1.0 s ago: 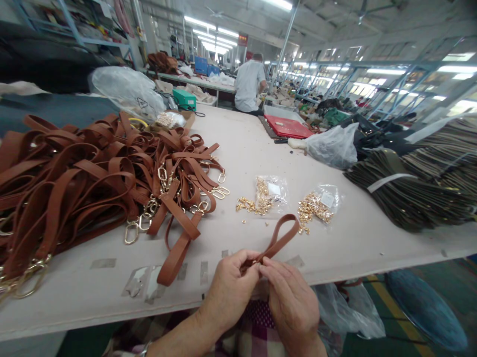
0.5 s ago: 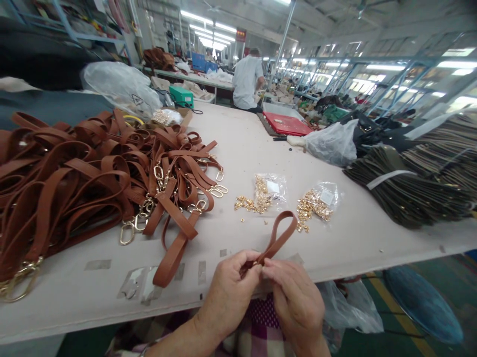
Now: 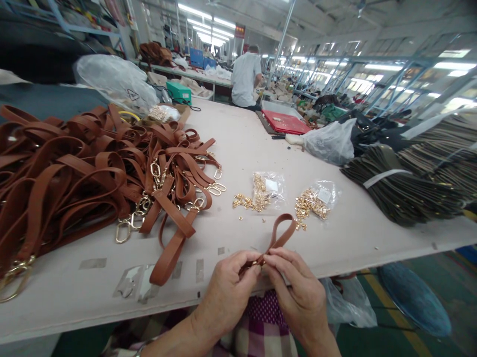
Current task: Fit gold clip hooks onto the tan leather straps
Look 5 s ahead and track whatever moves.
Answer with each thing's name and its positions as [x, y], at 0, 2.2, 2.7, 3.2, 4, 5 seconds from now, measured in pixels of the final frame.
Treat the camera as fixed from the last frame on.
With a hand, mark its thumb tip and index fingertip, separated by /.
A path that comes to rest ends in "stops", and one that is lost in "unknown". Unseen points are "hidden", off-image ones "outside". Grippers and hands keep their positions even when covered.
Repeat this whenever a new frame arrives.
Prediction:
tan leather strap with gold hook: [274, 241] [401, 314] hidden hidden hidden hidden
tan leather strap with gold hook: [170, 252] [170, 252] [170, 252] [172, 243] [203, 231] [248, 269]
right hand: [273, 266]/[264, 259] [386, 310]/[364, 303] unknown

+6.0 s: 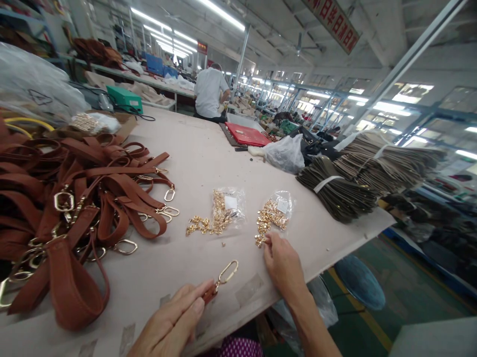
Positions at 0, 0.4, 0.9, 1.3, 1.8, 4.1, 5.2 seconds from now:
tan leather strap with gold hook: [210, 293] [211, 305] [206, 308] [206, 300] [205, 305] hidden hidden
tan leather strap with gold hook: [71, 282] [71, 282] [71, 282] [71, 282] [71, 282] [40, 289] [164, 314]
small gold rivet: hidden hidden hidden [222, 304] [203, 320] hidden hidden
left hand: [202, 299]/[213, 283] [210, 320]/[218, 312] [203, 316]/[209, 323] [203, 308]/[210, 310] [201, 316]/[215, 311] [61, 347]/outside [149, 341]/[179, 301]
right hand: [269, 246]/[265, 239] [272, 245]/[266, 238] [275, 243]/[268, 245] [228, 307]/[224, 306] [212, 320]/[200, 323] [236, 293]/[234, 273] [203, 332]/[203, 324]

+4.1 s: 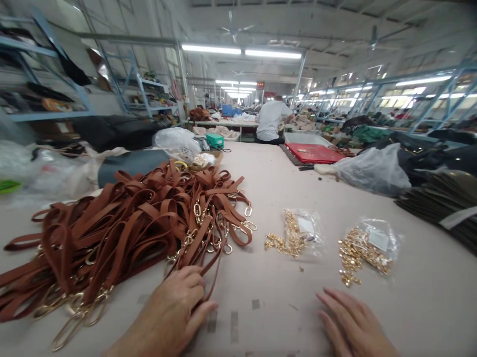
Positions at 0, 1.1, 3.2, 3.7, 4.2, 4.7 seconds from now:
tan leather strap with gold hook: [195, 260] [269, 309] hidden [297, 322] [297, 327] [297, 330]
small gold rivet: hidden hidden hidden [327, 319] [300, 334] [301, 340]
left hand: [211, 300]/[202, 313] [267, 320]/[281, 301] unknown
right hand: [326, 324]/[320, 300] [305, 340]/[301, 335] [364, 280]/[351, 266] [336, 326]/[335, 323] [314, 352]/[299, 338] [313, 348]/[302, 344]

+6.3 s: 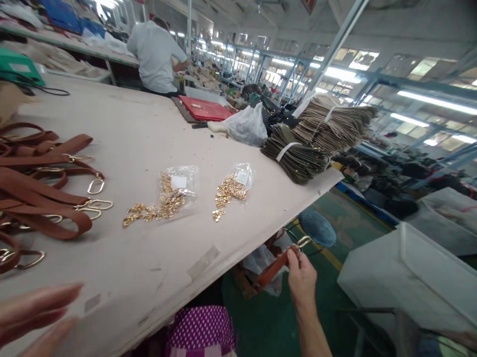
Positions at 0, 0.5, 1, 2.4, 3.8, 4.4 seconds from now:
tan leather strap with gold hook: hidden hidden outside outside hidden [89, 309]

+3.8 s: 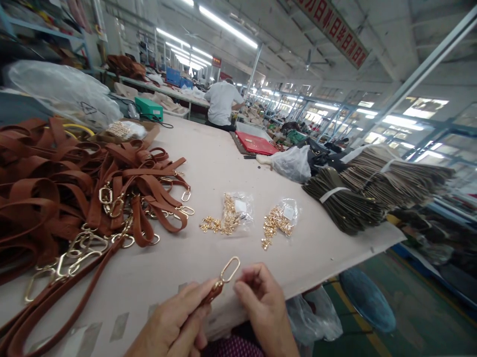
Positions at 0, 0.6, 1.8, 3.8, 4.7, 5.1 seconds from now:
tan leather strap with gold hook: [56, 307] [56, 307] [56, 307] [145, 257] [197, 284] [201, 296]
right hand: [238, 282]/[242, 280] [264, 245]/[259, 241] [214, 303]/[214, 298] [213, 248]/[203, 243] [191, 295]/[192, 299] [199, 312]/[199, 316]

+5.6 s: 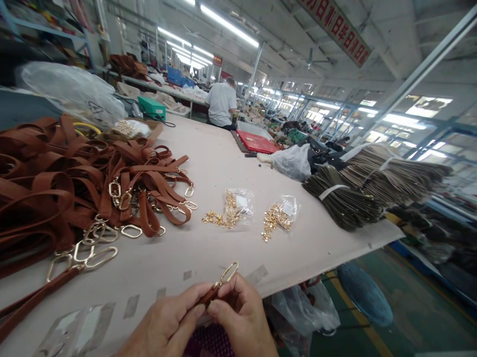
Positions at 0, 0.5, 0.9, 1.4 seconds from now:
tan leather strap with gold hook: [209, 296] [223, 288] [213, 272] [215, 274]
left hand: [209, 308]/[227, 291] [222, 298]/[236, 277] [211, 268]/[217, 266] [218, 279]/[220, 283]
right hand: [212, 310]/[220, 300] [228, 291]/[234, 292] [275, 239]/[270, 232] [270, 236]/[268, 233]

